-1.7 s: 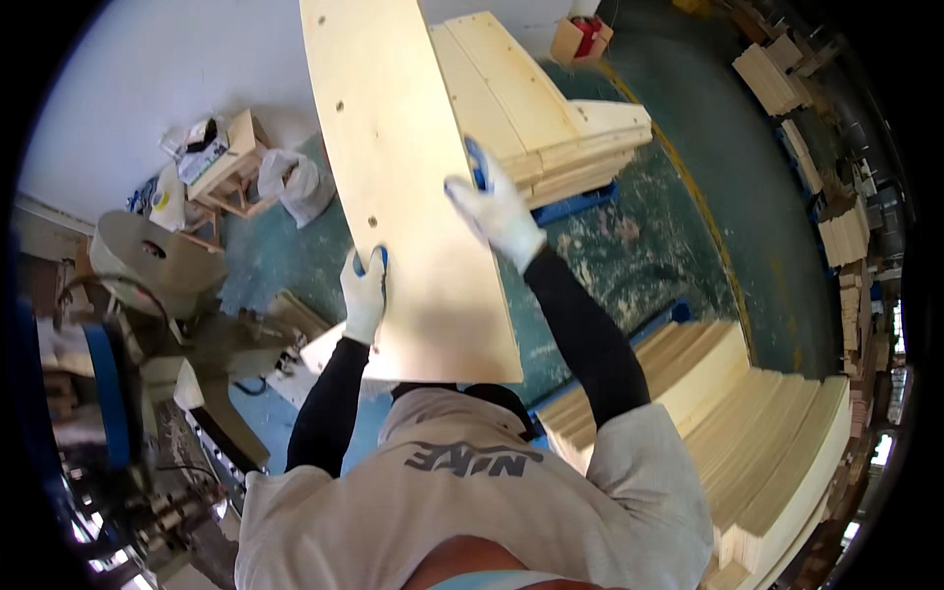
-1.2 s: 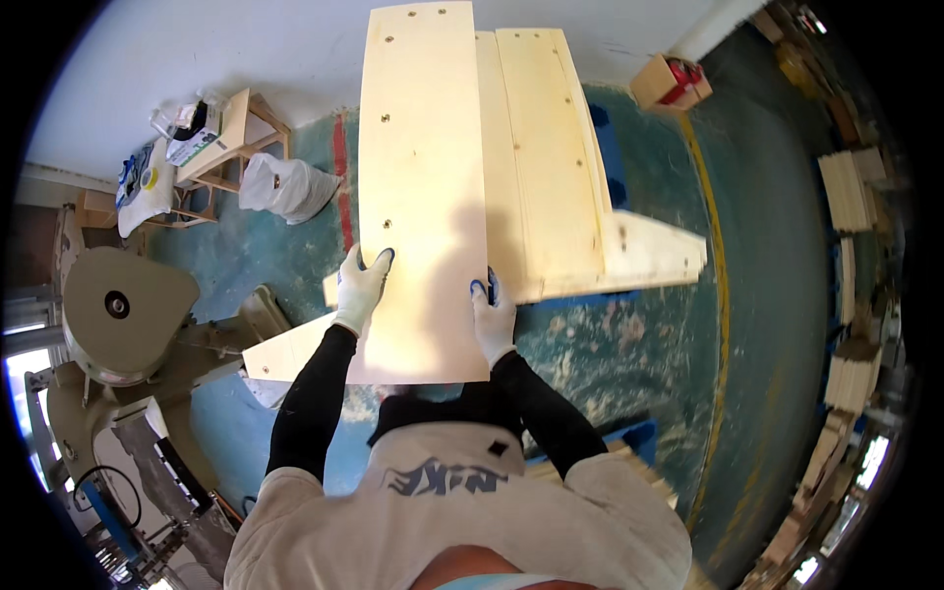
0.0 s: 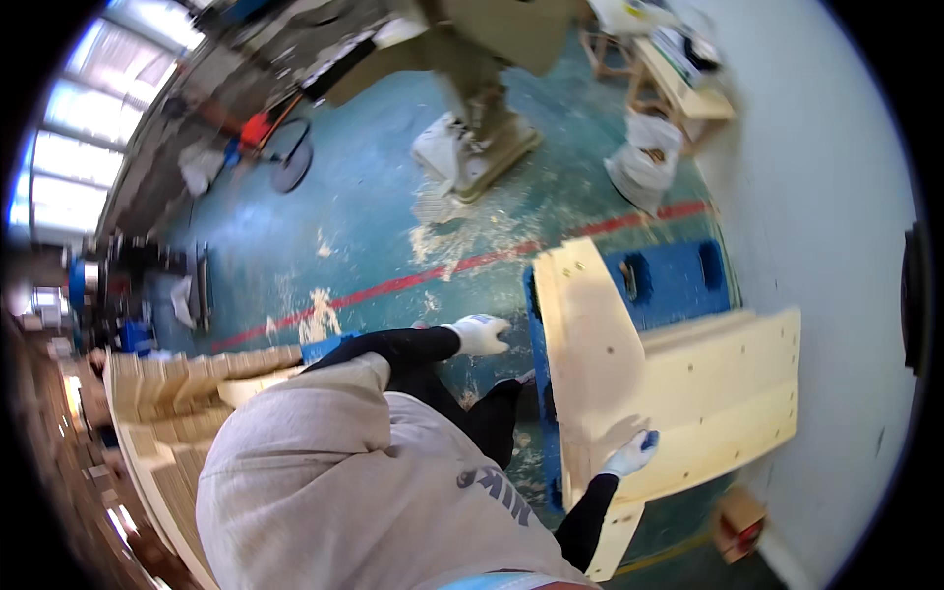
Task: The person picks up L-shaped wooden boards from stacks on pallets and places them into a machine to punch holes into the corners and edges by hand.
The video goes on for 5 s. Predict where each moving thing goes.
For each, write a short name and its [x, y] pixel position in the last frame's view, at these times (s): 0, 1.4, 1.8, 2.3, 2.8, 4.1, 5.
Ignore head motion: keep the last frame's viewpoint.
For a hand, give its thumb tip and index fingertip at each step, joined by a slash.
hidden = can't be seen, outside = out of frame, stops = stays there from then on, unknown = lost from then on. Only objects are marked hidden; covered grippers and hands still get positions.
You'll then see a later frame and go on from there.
left hand: [504, 348]/[506, 329] [264, 228]/[266, 231] [261, 153]/[265, 155] [278, 77]/[288, 83] [290, 77]/[294, 82] [299, 67]/[306, 76] [301, 91]/[306, 98]
right hand: [643, 430]/[653, 430] [296, 76]/[301, 73] [296, 79]/[299, 73] [294, 81]/[296, 78] stops

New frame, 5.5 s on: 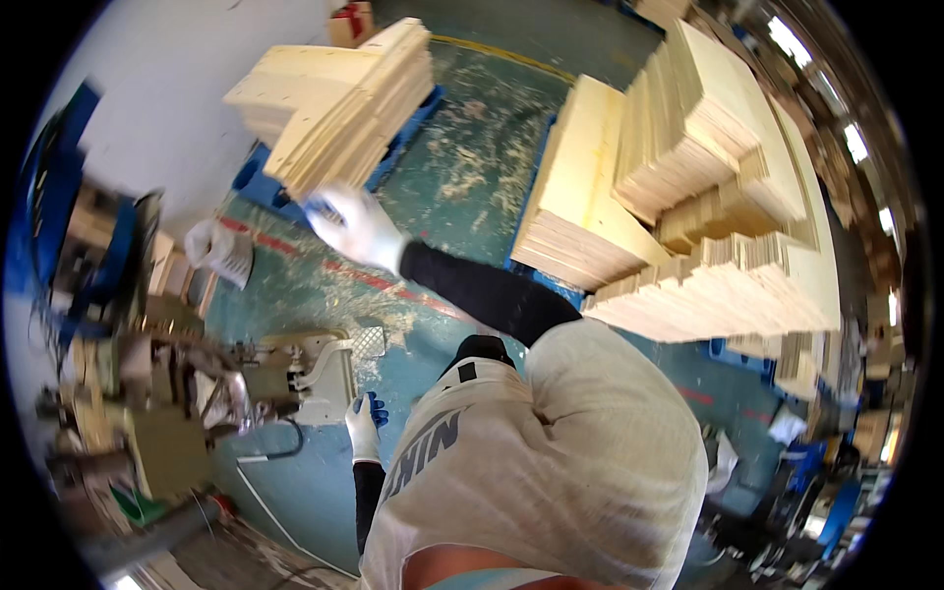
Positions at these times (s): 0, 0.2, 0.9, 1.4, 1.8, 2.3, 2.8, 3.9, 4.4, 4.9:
L-shaped plywood board with yellow glue streak: [586, 170] [586, 170] [599, 129] [599, 113] [589, 97] [585, 108] [606, 127] [603, 137] [556, 92] [484, 73]
left hand: [366, 392]/[374, 393] [403, 334]/[408, 338] [510, 198]/[504, 204] [553, 183]/[544, 185] [572, 174]/[557, 177] [573, 187]/[566, 190] [558, 177]/[550, 186] [557, 145]/[551, 153] [481, 117]/[486, 126] [417, 150]/[429, 160]
right hand: [319, 219]/[320, 203] [488, 274]/[488, 271] [575, 234]/[570, 239] [577, 232]/[580, 243] [593, 238]/[583, 236] [594, 246]/[579, 245] [581, 238]/[573, 241] [576, 261]/[562, 268] [574, 180]/[573, 180] [517, 104]/[523, 105]

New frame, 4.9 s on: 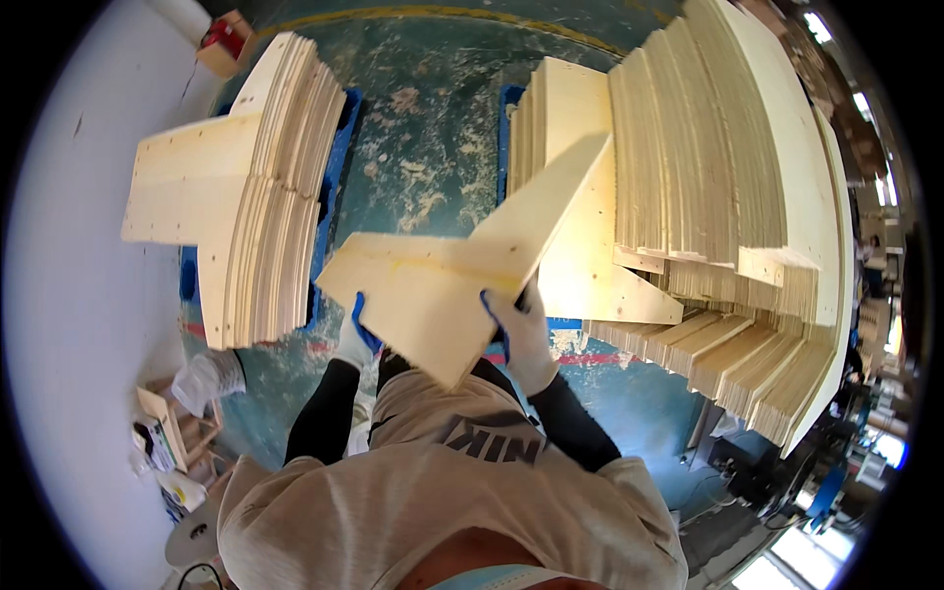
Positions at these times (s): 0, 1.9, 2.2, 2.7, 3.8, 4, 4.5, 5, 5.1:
L-shaped plywood board with yellow glue streak: [428, 288] [342, 360] [351, 420] [384, 541] [369, 556] [369, 558] [359, 553] [348, 541] [345, 540]
left hand: [362, 293]/[380, 289] [434, 475]/[386, 474] [402, 527]/[387, 535] outside/[455, 578] outside outside outside outside outside/[411, 584]
right hand: [493, 291]/[499, 273] [407, 376]/[393, 319] [392, 337]/[373, 326] [374, 469]/[358, 462] [359, 498]/[347, 492] [351, 487]/[337, 479] [342, 478]/[329, 469] [336, 469]/[324, 462] [335, 466]/[322, 459]

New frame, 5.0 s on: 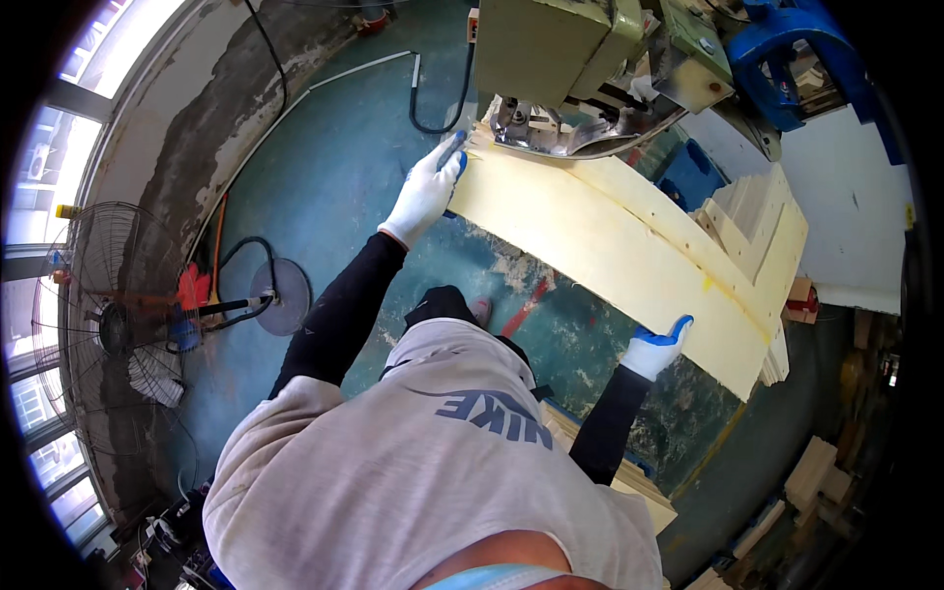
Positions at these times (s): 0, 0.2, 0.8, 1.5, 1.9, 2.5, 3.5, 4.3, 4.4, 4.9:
L-shaped plywood board with yellow glue streak: [637, 248] [637, 245] [635, 241] [621, 257] [656, 233] [644, 238] [635, 242] [647, 241] [643, 240] [531, 255]
left hand: [457, 158]/[460, 143] [445, 174]/[445, 190] [444, 177]/[444, 193] [435, 173]/[441, 187] [471, 141]/[470, 163] [463, 142]/[464, 151] [472, 139]/[472, 151] [469, 134]/[470, 144] [467, 136]/[468, 153] [323, 218]/[328, 202]
right hand: [692, 321]/[685, 298] [692, 319]/[684, 295] [694, 309]/[687, 285] [663, 343]/[657, 318] [700, 294]/[693, 275] [687, 303]/[682, 284] [680, 332]/[676, 314] [689, 316]/[685, 295] [688, 314]/[684, 295] [601, 320]/[595, 299]

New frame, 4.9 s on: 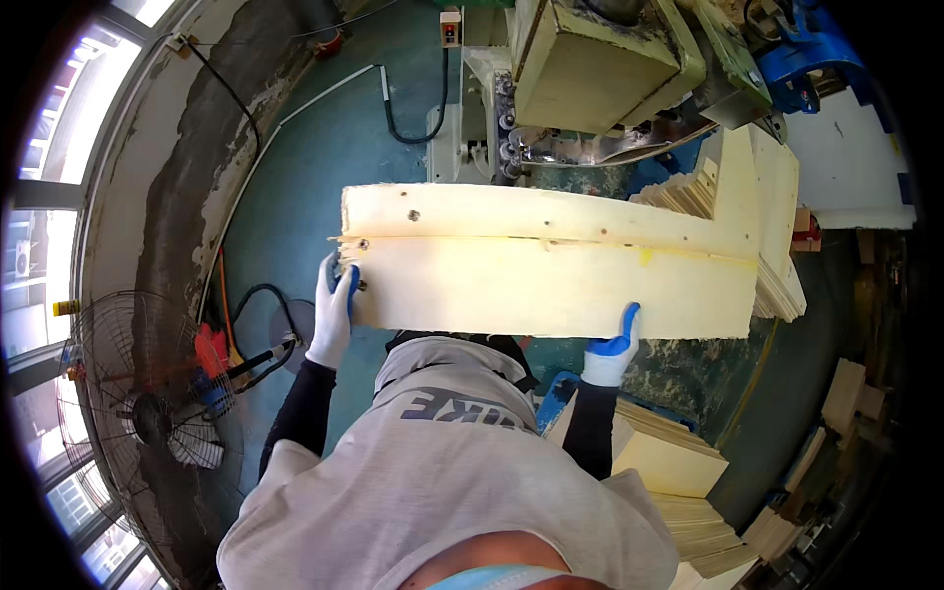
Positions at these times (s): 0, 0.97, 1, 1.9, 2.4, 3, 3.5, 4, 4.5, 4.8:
L-shaped plywood board with yellow glue streak: [568, 263] [541, 210] [539, 210] [535, 207] [536, 210] [437, 196] [459, 167] [453, 174] [449, 178] [450, 166]
left hand: [350, 268]/[349, 248] [326, 159]/[316, 133] [327, 158]/[317, 132] [329, 121]/[326, 100] [392, 191]/[407, 180] [274, 202]/[291, 189] [299, 167]/[315, 154] [295, 171]/[316, 161] [343, 176]/[361, 168] [345, 164]/[364, 157]
right hand: [639, 308]/[629, 288] [606, 272]/[601, 254] [603, 272]/[599, 255] [664, 326]/[659, 299] [663, 331]/[657, 306] [577, 290]/[568, 270] [587, 257]/[580, 243] [584, 269]/[575, 252] [669, 347]/[666, 326] [656, 284]/[676, 268]

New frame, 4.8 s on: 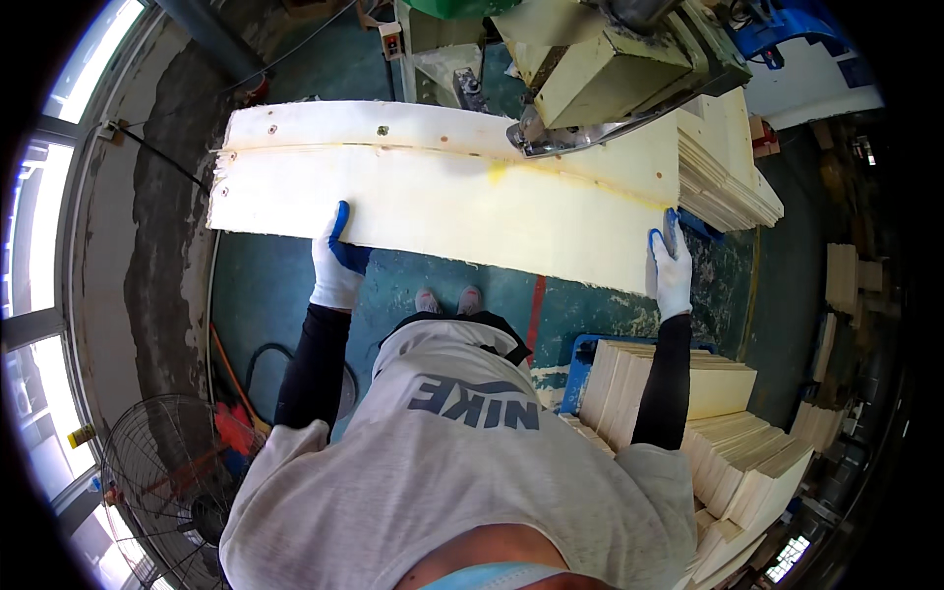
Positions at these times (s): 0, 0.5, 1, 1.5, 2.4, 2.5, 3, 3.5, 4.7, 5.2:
L-shaped plywood board with yellow glue streak: [445, 180] [442, 185] [436, 182] [432, 175] [431, 156] [434, 170] [384, 236] [332, 249] [328, 210] [328, 213]
left hand: [339, 206]/[354, 193] [339, 202]/[354, 192] [331, 202]/[347, 189] [368, 193]/[371, 174] [384, 181]/[395, 169] [415, 200]/[424, 187] [349, 274]/[347, 256] [293, 282]/[294, 259] [329, 243]/[312, 227] [327, 246]/[311, 231]
right hand: [657, 235]/[669, 215] [640, 246]/[654, 228] [643, 238]/[660, 214] [641, 230]/[634, 223] [623, 263]/[618, 257] [638, 255]/[635, 248] [610, 283]/[606, 274] [553, 274]/[551, 265] [528, 230]/[527, 222] [528, 230]/[523, 228]

